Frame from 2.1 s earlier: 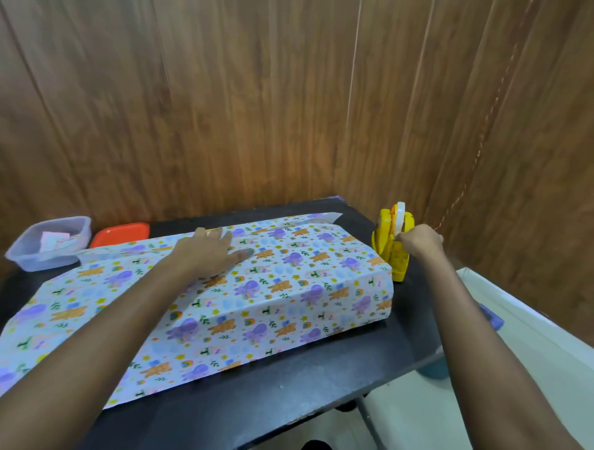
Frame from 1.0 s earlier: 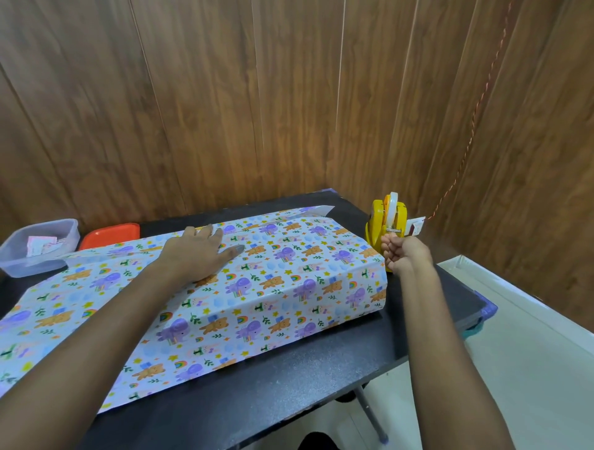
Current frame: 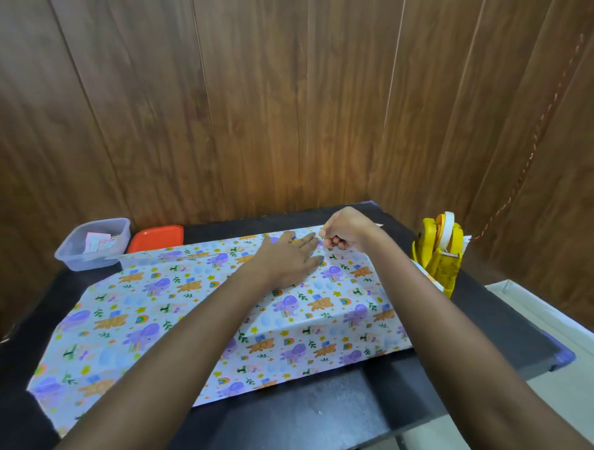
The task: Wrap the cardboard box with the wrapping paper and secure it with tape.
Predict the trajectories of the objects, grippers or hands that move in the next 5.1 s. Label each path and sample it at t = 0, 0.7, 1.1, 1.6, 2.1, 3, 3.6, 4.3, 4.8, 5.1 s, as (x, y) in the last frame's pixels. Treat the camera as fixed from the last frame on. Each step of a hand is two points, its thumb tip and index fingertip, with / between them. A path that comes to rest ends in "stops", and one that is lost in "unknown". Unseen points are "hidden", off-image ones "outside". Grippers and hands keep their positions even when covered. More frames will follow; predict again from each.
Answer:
left hand: (319, 257)/(317, 236) (320, 253)/(315, 237) (323, 250)/(319, 231) (323, 255)/(309, 234) (323, 256)/(309, 234) (322, 255)/(309, 234) (255, 265)/(236, 240) (187, 283)/(177, 258) stops
right hand: (324, 235)/(324, 242) (322, 241)/(339, 246) (355, 239)/(361, 241) (443, 246)/(457, 249) (445, 258)/(439, 263) (442, 272)/(436, 260) (397, 240)/(390, 244) (205, 260)/(200, 264) (193, 252)/(193, 257) (199, 252)/(194, 260)

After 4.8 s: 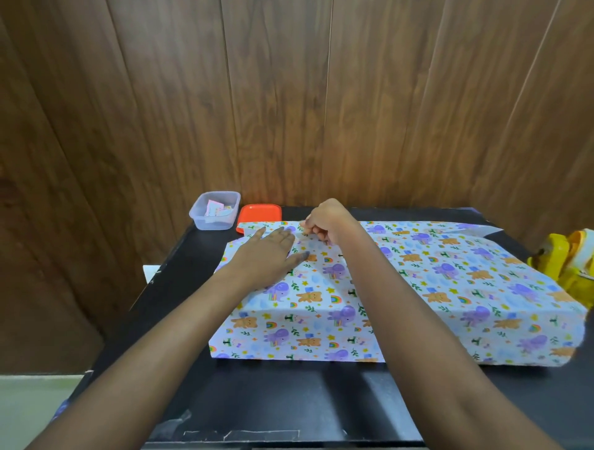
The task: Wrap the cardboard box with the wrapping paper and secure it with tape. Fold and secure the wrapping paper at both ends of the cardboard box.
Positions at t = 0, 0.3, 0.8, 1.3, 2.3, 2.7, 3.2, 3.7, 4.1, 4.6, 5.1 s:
cardboard box in patterned wrapping paper: (390, 286) (390, 286) (390, 286) (390, 286) (390, 286) (371, 287) (374, 288) (370, 287) (347, 281) (393, 275) (417, 256)
left hand: (305, 252)/(294, 230) (304, 251)/(294, 229) (305, 252)/(294, 230) (304, 252)/(295, 232) (388, 270)/(365, 240) (398, 234)/(367, 229) (379, 222)/(351, 216) (356, 218)/(342, 225) (286, 244)/(265, 245) (312, 252)/(328, 258) (344, 304)/(358, 305)
right hand: (306, 228)/(309, 232) (311, 229)/(308, 235) (315, 243)/(323, 246) (306, 231)/(328, 245) (498, 262)/(504, 293) (499, 304)/(498, 339) (472, 306)/(467, 330) (448, 288)/(441, 288) (399, 265)/(404, 258) (447, 258)/(417, 264) (416, 198)/(406, 195)

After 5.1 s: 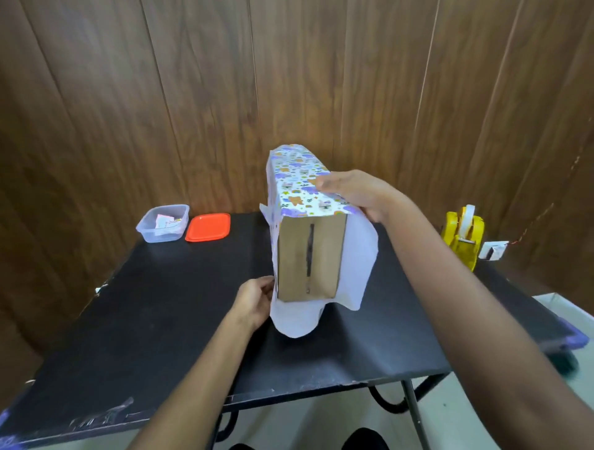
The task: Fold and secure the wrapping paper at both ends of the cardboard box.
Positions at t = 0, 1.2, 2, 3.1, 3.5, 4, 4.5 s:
left hand: (276, 288)/(287, 287) (286, 220)/(297, 179) (280, 209)/(300, 183) (289, 210)/(348, 192) (272, 231)/(332, 193) (270, 231)/(337, 193) (284, 236)/(339, 188)
right hand: (314, 188)/(311, 187) (319, 220)/(300, 185) (322, 217)/(303, 191) (411, 198)/(416, 190) (465, 235)/(474, 241) (459, 243)/(458, 244) (460, 245)/(455, 247)

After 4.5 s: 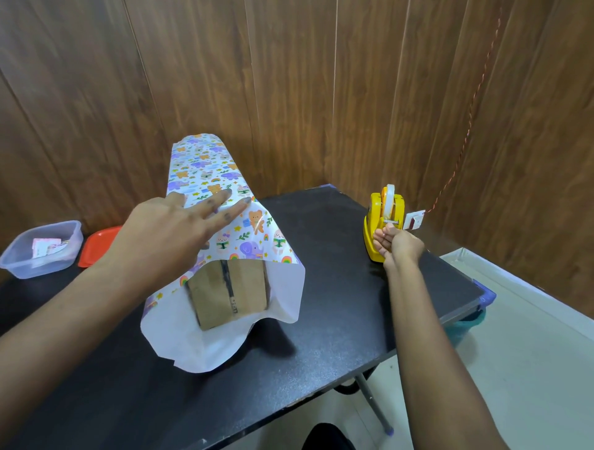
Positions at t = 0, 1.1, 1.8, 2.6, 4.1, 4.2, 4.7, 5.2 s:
cardboard box in patterned wrapping paper: (221, 241) (223, 241) (224, 240) (222, 242) (235, 208) (237, 200) (234, 232) (235, 236)
left hand: (197, 250)/(250, 187) (227, 251)/(237, 196) (230, 246)/(236, 195) (228, 248)/(235, 197) (193, 271)/(144, 235) (228, 276)/(170, 255) (272, 343)/(265, 306) (210, 185)/(219, 181)
right hand: (386, 227)/(382, 230) (235, 278)/(224, 287) (230, 251)/(226, 265) (230, 250)/(239, 278) (290, 145)/(274, 172) (277, 113)/(255, 144) (217, 192)/(217, 203) (242, 206)/(230, 191)

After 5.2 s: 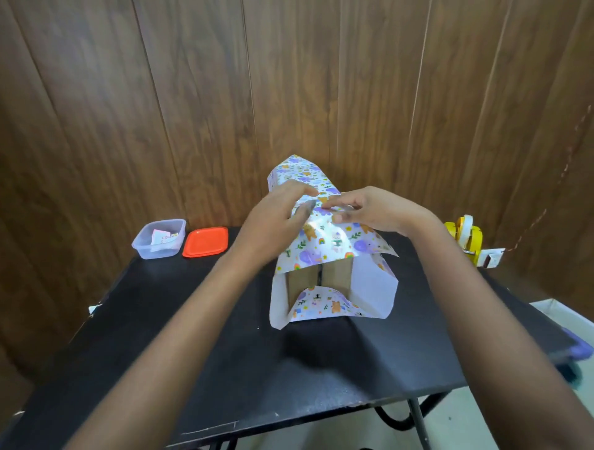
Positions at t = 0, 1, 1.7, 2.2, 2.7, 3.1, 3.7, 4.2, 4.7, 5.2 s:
left hand: (311, 199)/(316, 196) (310, 286)/(292, 226) (265, 268)/(269, 258) (288, 222)/(271, 217) (279, 229)/(275, 234) (270, 268)/(272, 241) (258, 250)/(270, 247) (278, 267)/(274, 267) (286, 223)/(272, 237) (315, 233)/(311, 189)
right hand: (330, 219)/(319, 206) (348, 232)/(320, 201) (312, 230)/(297, 202) (313, 230)/(298, 201) (313, 229)/(298, 200) (315, 229)/(299, 201) (314, 230)/(298, 201) (315, 230)/(298, 201) (315, 230)/(297, 202) (335, 236)/(314, 199)

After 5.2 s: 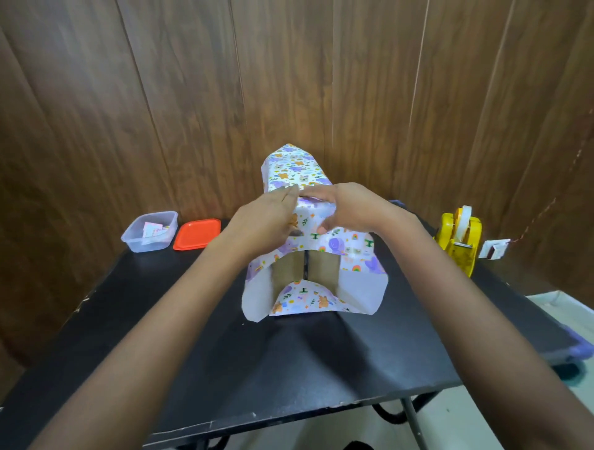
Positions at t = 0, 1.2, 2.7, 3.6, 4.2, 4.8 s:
left hand: (299, 227)/(296, 179) (301, 226)/(317, 181) stops
right hand: (320, 230)/(298, 190) (461, 238)/(472, 243) (445, 258)/(443, 257) (313, 244)/(307, 252) (311, 249)/(314, 274) (399, 197)/(394, 209)

